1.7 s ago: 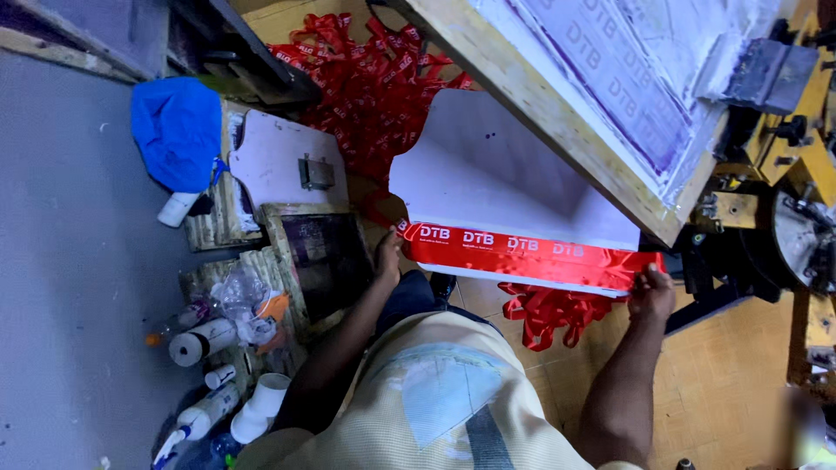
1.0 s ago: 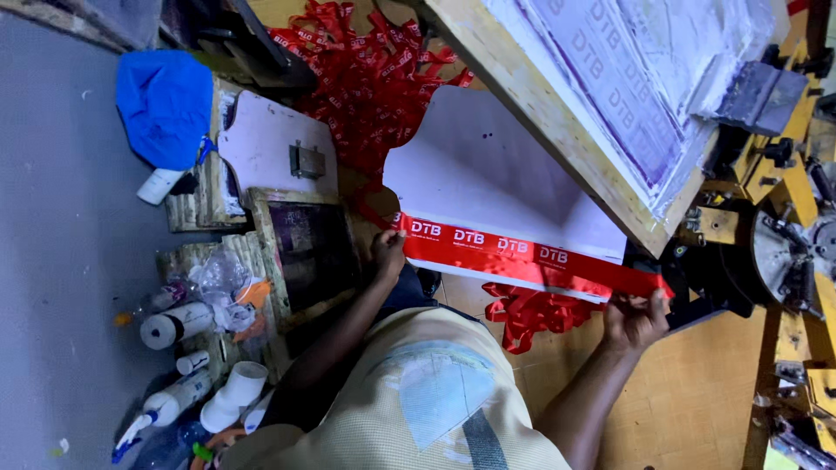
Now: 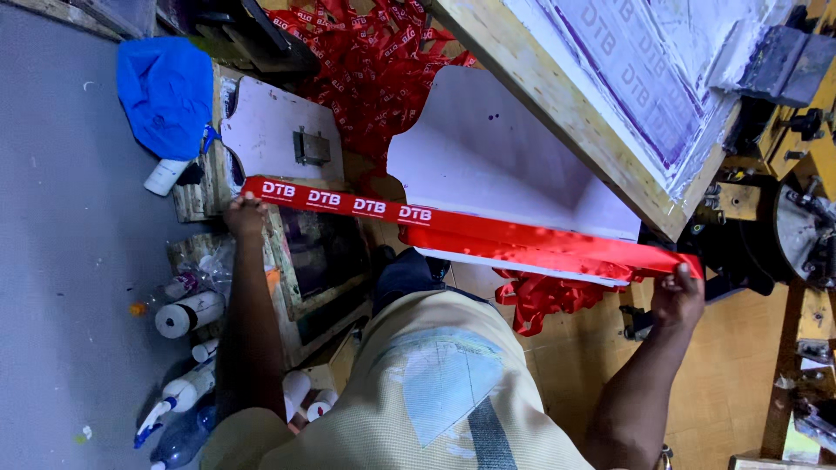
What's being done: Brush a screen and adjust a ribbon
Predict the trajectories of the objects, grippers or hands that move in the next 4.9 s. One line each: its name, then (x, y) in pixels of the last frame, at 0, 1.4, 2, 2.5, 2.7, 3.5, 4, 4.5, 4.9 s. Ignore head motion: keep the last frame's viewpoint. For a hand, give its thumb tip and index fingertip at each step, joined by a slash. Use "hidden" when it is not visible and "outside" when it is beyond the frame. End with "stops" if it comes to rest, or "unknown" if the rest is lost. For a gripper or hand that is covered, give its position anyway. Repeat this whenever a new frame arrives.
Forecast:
red satin DTB ribbon: (470, 225) (443, 218) (446, 221) (492, 227) (520, 228) (522, 220) (531, 219) hidden hidden
red satin DTB ribbon: (503, 252) (503, 252) (503, 252) (490, 244) (532, 248) (521, 242) (521, 242) hidden hidden
wooden-framed printing screen: (640, 72) (640, 72) (640, 72) (640, 72) (640, 72) outside (646, 0) (573, 126) (519, 171)
dark ink squeegee: (777, 63) (777, 63) (777, 63) (777, 63) (777, 63) (777, 63) (777, 63) (777, 63) (632, 165)
left hand: (253, 188)/(243, 193) (227, 184)/(225, 184) (234, 186)/(235, 189) (440, 227)/(435, 208) (449, 234)/(452, 213) (437, 209)/(441, 222) (374, 173)/(390, 193) (372, 178)/(381, 201) (368, 214)/(370, 229)
right hand: (678, 264)/(685, 261) (630, 253)/(638, 259) (626, 247)/(639, 257) (500, 238)/(514, 232) (474, 242)/(484, 223) (578, 176)/(608, 164) (584, 238)/(602, 228) (718, 203)/(717, 210) (628, 173)/(643, 171)

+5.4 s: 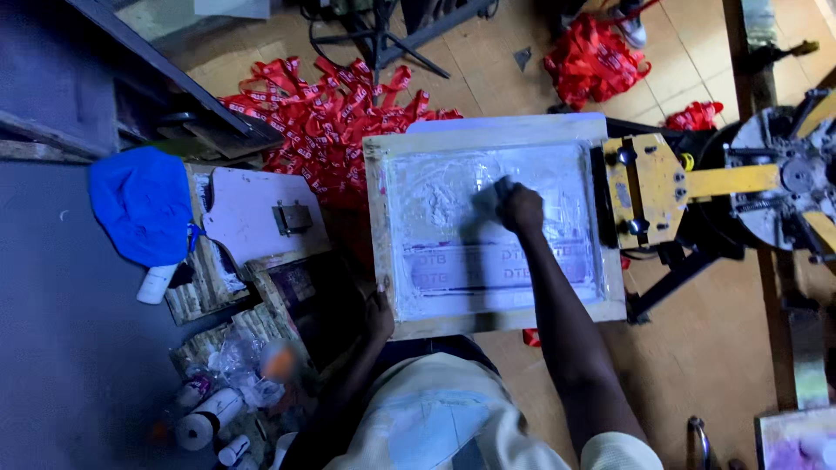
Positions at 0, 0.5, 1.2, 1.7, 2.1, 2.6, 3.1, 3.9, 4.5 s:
dark ink squeegee: (499, 197) (540, 243) (551, 263) (461, 265) (429, 274) (598, 260) (451, 273) (546, 250) (589, 220)
left hand: (383, 287)/(387, 300) (387, 279)/(391, 294) (385, 281)/(387, 290) (386, 284)/(382, 288) (385, 288)/(385, 296) (387, 289)/(388, 296) (385, 289)/(384, 296) (385, 292)/(386, 309) (379, 310)/(383, 305)
right hand: (506, 203)/(513, 196) (544, 252)/(548, 243) (564, 265)/(568, 255) (471, 277)/(477, 267) (447, 283)/(451, 270) (599, 262)/(609, 261) (465, 291)/(472, 279) (552, 253)/(561, 246) (559, 239)/(569, 219)

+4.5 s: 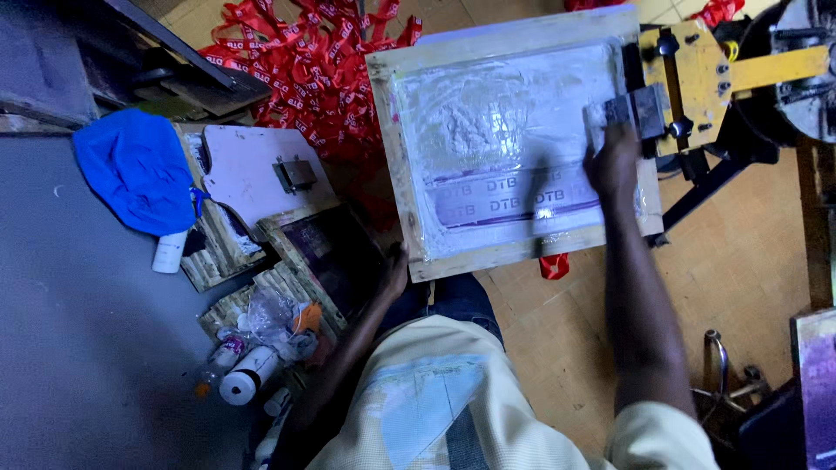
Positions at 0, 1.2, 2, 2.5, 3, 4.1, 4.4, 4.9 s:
red satin DTB ribbon: hidden (454, 225) (541, 211) (538, 208) (538, 204) (497, 218) (480, 216) (475, 216)
wooden-framed printing screen: (512, 144) (618, 70) (662, 64) stops
dark ink squeegee: (630, 116) (770, 6) stops
left hand: (403, 248)/(406, 243) (437, 238)/(437, 245) (436, 231)/(447, 243) (437, 233)/(439, 239) (445, 231)/(440, 236) (294, 255)/(293, 259) (277, 262)/(277, 262) (273, 264)/(271, 261)
right hand: (591, 146)/(603, 122) (629, 219)/(651, 198) (650, 186)/(651, 205) (664, 174)/(644, 185) (650, 179)/(657, 184) (686, 183)/(694, 189) (662, 180)/(672, 195) (652, 182)/(658, 186)

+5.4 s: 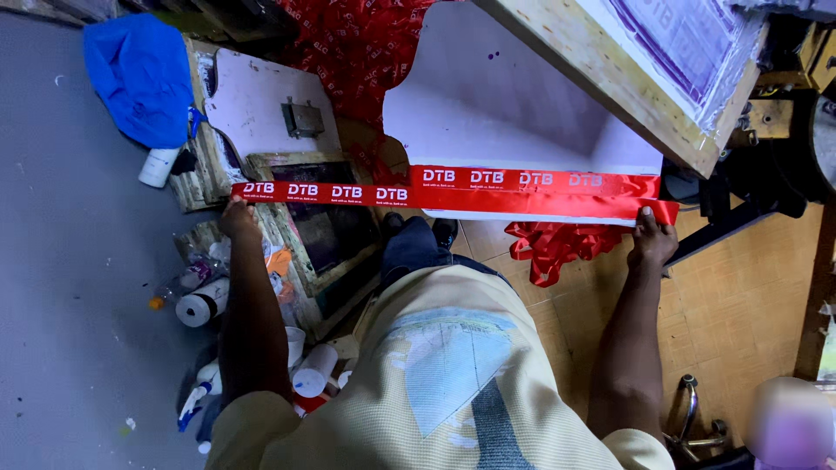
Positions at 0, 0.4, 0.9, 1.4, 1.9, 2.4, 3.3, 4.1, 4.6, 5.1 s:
red satin DTB ribbon: (536, 180) (536, 180) (536, 180) (536, 180) (536, 180) (536, 180) (536, 180) (517, 176) (522, 176) (530, 178)
red satin DTB ribbon: (460, 200) (457, 199) (455, 200) (451, 199) (454, 199) (452, 199) (523, 203) stops
wooden-framed printing screen: (653, 50) (653, 50) (653, 50) (653, 50) (653, 50) (653, 50) (653, 50) outside outside outside
left hand: (237, 190)/(236, 193) (240, 193)/(239, 191) (264, 198)/(253, 191) (242, 194)/(240, 194) (237, 197)/(245, 197) (239, 193)/(242, 192) (408, 210)/(415, 199) (400, 168)/(399, 172) (408, 178)/(406, 179) (408, 178)/(407, 182)
right hand: (646, 202)/(654, 211) (646, 205)/(654, 212) (645, 206)/(654, 213) (643, 205)/(651, 213) (641, 204)/(649, 213) (641, 204)/(655, 217) (611, 211)/(622, 204) (634, 161)/(628, 153) (672, 165)/(669, 160) (666, 179)/(646, 194)

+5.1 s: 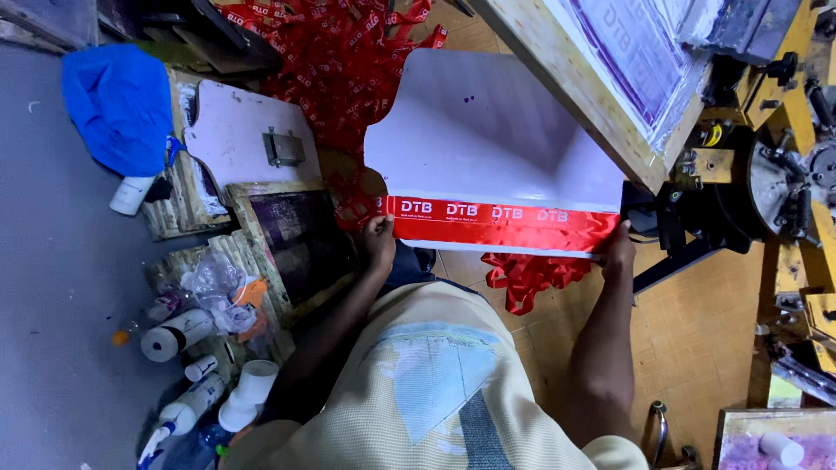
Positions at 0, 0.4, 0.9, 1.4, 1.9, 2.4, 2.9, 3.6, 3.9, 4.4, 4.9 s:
red satin DTB ribbon: (504, 214) (505, 215) (502, 212) (491, 201) (454, 224) (438, 216) (436, 214) (436, 217) (436, 216) (494, 220) (504, 218)
left hand: (390, 212)/(388, 216) (414, 212)/(413, 214) (428, 211)/(429, 217) (338, 198)/(334, 201) (226, 207)/(236, 202) (210, 205)/(214, 205) (211, 201)/(225, 207) (220, 209)/(224, 206) (221, 213)/(226, 211) (402, 222)/(403, 204) (362, 244)/(356, 223)
right hand: (626, 218)/(610, 231) (621, 221)/(613, 223) (576, 224)/(534, 239) (650, 219)/(636, 218) (644, 224)/(646, 226) (607, 224)/(613, 233) (607, 224)/(612, 227) (606, 226)/(617, 235) (601, 222)/(617, 235) (479, 225)/(490, 220) (596, 222)/(598, 226)

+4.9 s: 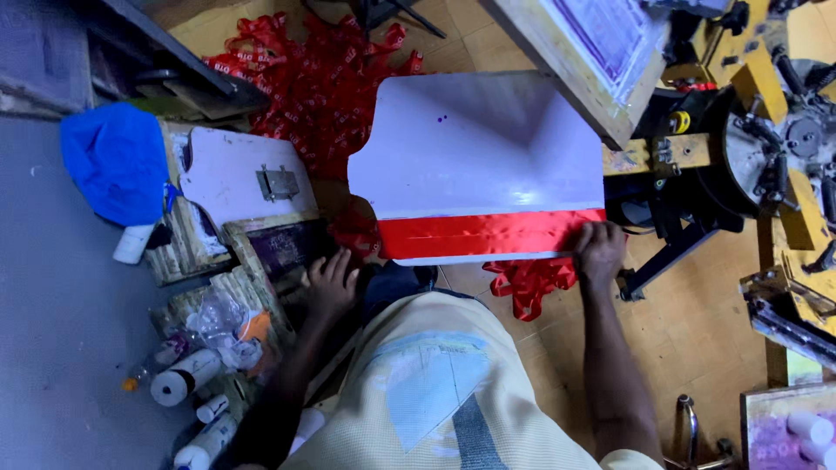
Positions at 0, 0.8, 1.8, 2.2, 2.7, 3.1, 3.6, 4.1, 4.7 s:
red satin DTB ribbon: (494, 244) (475, 249) hidden hidden hidden hidden hidden hidden hidden
wooden-framed printing screen: (601, 46) (563, 5) (486, 168) (466, 199) (463, 190) (461, 180) (448, 180) (431, 167) (423, 159)
dark ink squeegee: (686, 5) (686, 5) (686, 5) (571, 179) (542, 231) (541, 230) (398, 237) (531, 224) (465, 231)
left hand: (358, 271)/(350, 251) (369, 283)/(367, 282) (348, 303)/(324, 277) (350, 294)/(342, 289) (354, 273)/(353, 280) (358, 270)/(361, 278) (352, 260)/(356, 270) (343, 247)/(347, 261) (339, 242)/(345, 255)
right hand: (584, 224)/(587, 227) (587, 143)/(598, 146) (665, 211)/(652, 214) (573, 177)/(595, 171) (560, 233)/(567, 223) (554, 245)/(558, 235) (415, 253)/(421, 241) (542, 231)/(555, 231) (480, 243)/(486, 243)

